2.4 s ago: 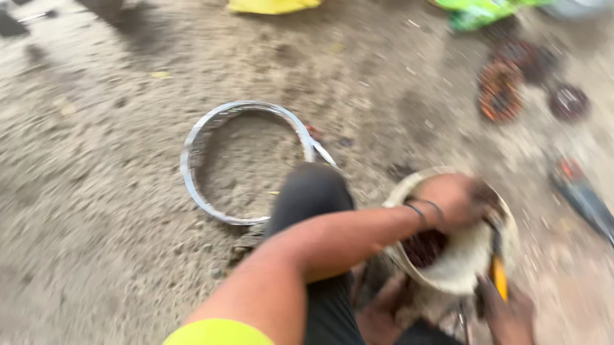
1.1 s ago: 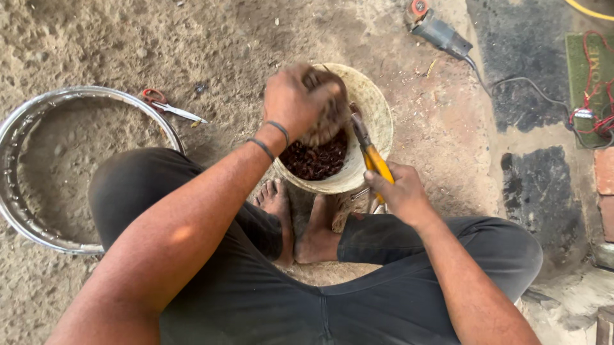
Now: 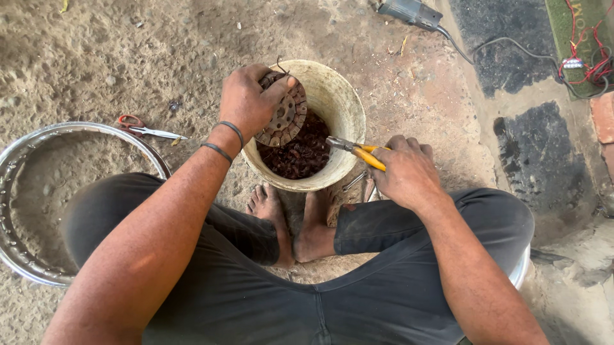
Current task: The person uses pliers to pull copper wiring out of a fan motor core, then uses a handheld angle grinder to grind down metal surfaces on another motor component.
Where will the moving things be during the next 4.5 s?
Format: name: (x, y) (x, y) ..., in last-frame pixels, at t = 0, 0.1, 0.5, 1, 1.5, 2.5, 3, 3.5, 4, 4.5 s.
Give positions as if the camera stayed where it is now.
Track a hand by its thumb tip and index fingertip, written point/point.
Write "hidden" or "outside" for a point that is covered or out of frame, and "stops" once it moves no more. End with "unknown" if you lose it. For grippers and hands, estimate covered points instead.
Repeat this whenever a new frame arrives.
round fan motor core: (278, 111) (279, 111) (289, 134) (294, 137) (305, 98) (283, 89) (277, 96) (282, 101) (264, 85) (275, 99)
yellow-handled pliers: (359, 151) (358, 142) (346, 129) (340, 139) (346, 136) (344, 137) (359, 134) (343, 137) (348, 136) (365, 121)
left hand: (294, 81)/(276, 83) (295, 79)/(277, 86) (310, 107)/(292, 112) (312, 115)/(293, 119) (316, 104)/(292, 87) (295, 79)/(276, 59) (289, 79)/(271, 70) (296, 86)/(276, 72) (271, 63)/(252, 58) (289, 82)/(269, 71)
right hand: (371, 172)/(374, 156) (367, 166)/(372, 149) (356, 164)/(364, 144) (348, 168)/(356, 149) (343, 159)/(355, 155) (351, 157)/(350, 163) (363, 159)/(369, 139) (352, 161)/(359, 149) (353, 158)/(364, 150) (365, 145)/(374, 127)

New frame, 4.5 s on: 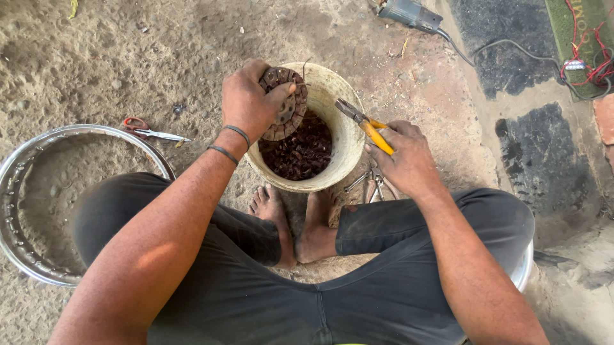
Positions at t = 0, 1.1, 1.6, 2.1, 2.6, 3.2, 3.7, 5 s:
round fan motor core: (279, 103) (270, 96) (278, 107) (292, 130) (303, 118) (288, 122) (295, 103) (273, 110)
yellow-handled pliers: (366, 125) (353, 145) (363, 130) (347, 135) (340, 144) (345, 131) (355, 142) (355, 151)
left hand: (292, 88)/(273, 77) (277, 76)/(258, 70) (287, 88)/(271, 81) (307, 114)/(287, 107) (313, 122)/(293, 116) (290, 92)/(281, 99) (307, 97)/(291, 72) (282, 90)/(263, 81)
right hand: (366, 149)/(375, 131) (362, 166)/(369, 157) (368, 155)/(372, 134) (356, 164)/(361, 145) (344, 173)/(354, 155) (352, 160)/(364, 151) (374, 159)/(370, 177) (368, 178)/(370, 158)

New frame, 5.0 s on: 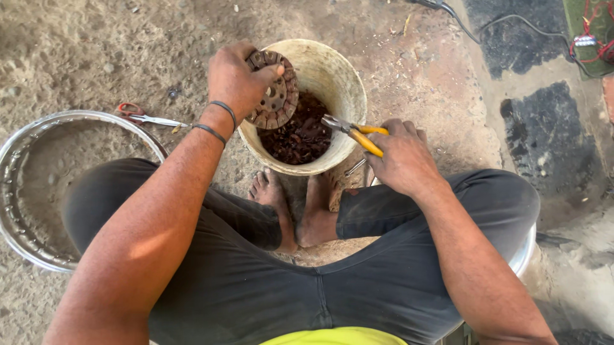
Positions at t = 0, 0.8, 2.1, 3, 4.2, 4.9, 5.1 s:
round fan motor core: (270, 90) (288, 114) (269, 97) (280, 112) (299, 106) (278, 91) (283, 86)
yellow-handled pliers: (355, 132) (344, 124) (377, 109) (349, 121) (335, 128) (343, 112) (348, 118)
left hand: (278, 69)/(258, 60) (305, 101)/(285, 92) (280, 78)/(263, 71) (297, 97)/(282, 82) (314, 108)/(290, 100) (275, 63)/(270, 67) (290, 72)/(278, 61)
right hand: (369, 160)/(371, 139) (354, 153)/(360, 133) (380, 138)/(389, 120) (356, 145)/(368, 136) (338, 153)/(349, 143) (349, 137)/(362, 130) (351, 141)/(360, 146)

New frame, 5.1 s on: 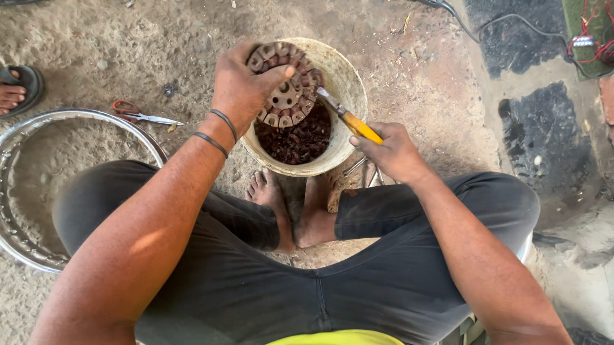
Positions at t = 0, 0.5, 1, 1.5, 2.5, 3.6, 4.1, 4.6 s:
round fan motor core: (283, 85) (275, 70) (234, 46) (276, 75) (268, 76) (260, 75) (275, 88) (252, 72)
yellow-handled pliers: (348, 118) (344, 107) (343, 131) (361, 112) (356, 117) (355, 119) (344, 116) (351, 119)
left hand: (290, 71)/(278, 60) (286, 48)/(274, 41) (232, 21)/(224, 22) (281, 52)/(271, 51) (270, 50)/(259, 50) (263, 49)/(255, 49) (282, 65)/(270, 66) (256, 47)/(243, 46)
right hand: (351, 142)/(360, 146) (346, 132)/(352, 141) (349, 157)/(360, 146) (366, 143)/(373, 121) (363, 144)/(370, 127) (358, 140)/(370, 128) (348, 142)/(356, 122) (356, 142)/(369, 137)

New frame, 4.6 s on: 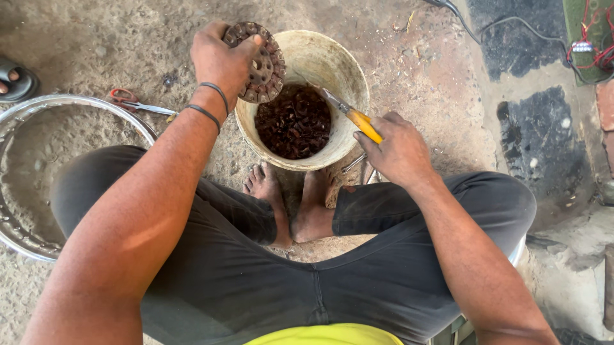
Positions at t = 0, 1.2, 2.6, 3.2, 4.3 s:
round fan motor core: (255, 63) (283, 89) (286, 101) (301, 82) (287, 68)
yellow-handled pliers: (353, 115) (356, 111) (340, 111) (334, 118) (352, 107)
left hand: (260, 38)/(247, 36) (299, 75)/(285, 59) (298, 68)/(282, 83) (313, 89)/(295, 82) (290, 40)/(278, 36)
right hand: (357, 138)/(370, 133) (361, 135)/(369, 119) (348, 142)/(357, 124) (337, 146)/(346, 132) (356, 131)/(361, 148)

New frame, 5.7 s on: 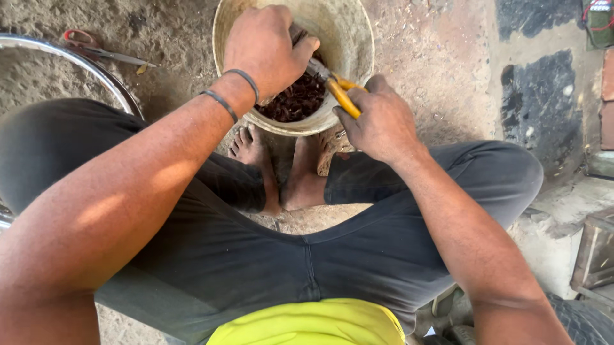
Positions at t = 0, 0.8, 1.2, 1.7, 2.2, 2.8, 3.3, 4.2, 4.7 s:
round fan motor core: (293, 40) (288, 30) (284, 42) (292, 21) (246, 6) (273, 31) (288, 66) (285, 27) (276, 38)
yellow-handled pliers: (334, 83) (353, 55) (343, 61) (355, 77) (348, 56) (352, 50) (339, 62) (341, 67) (335, 66)
left hand: (313, 39)/(284, 41) outside/(269, 2) (291, 12)/(279, 9) outside outside outside/(269, 5) (304, 10)/(283, 29) (306, 0)/outside (299, 12)/(274, 3)
right hand: (339, 115)/(350, 98) (352, 89)/(370, 83) (345, 98)/(360, 77) (370, 92)/(365, 112) (346, 90)/(356, 79) (360, 95)/(369, 65) (349, 102)/(354, 67) (340, 101)/(348, 109) (341, 104)/(350, 79)

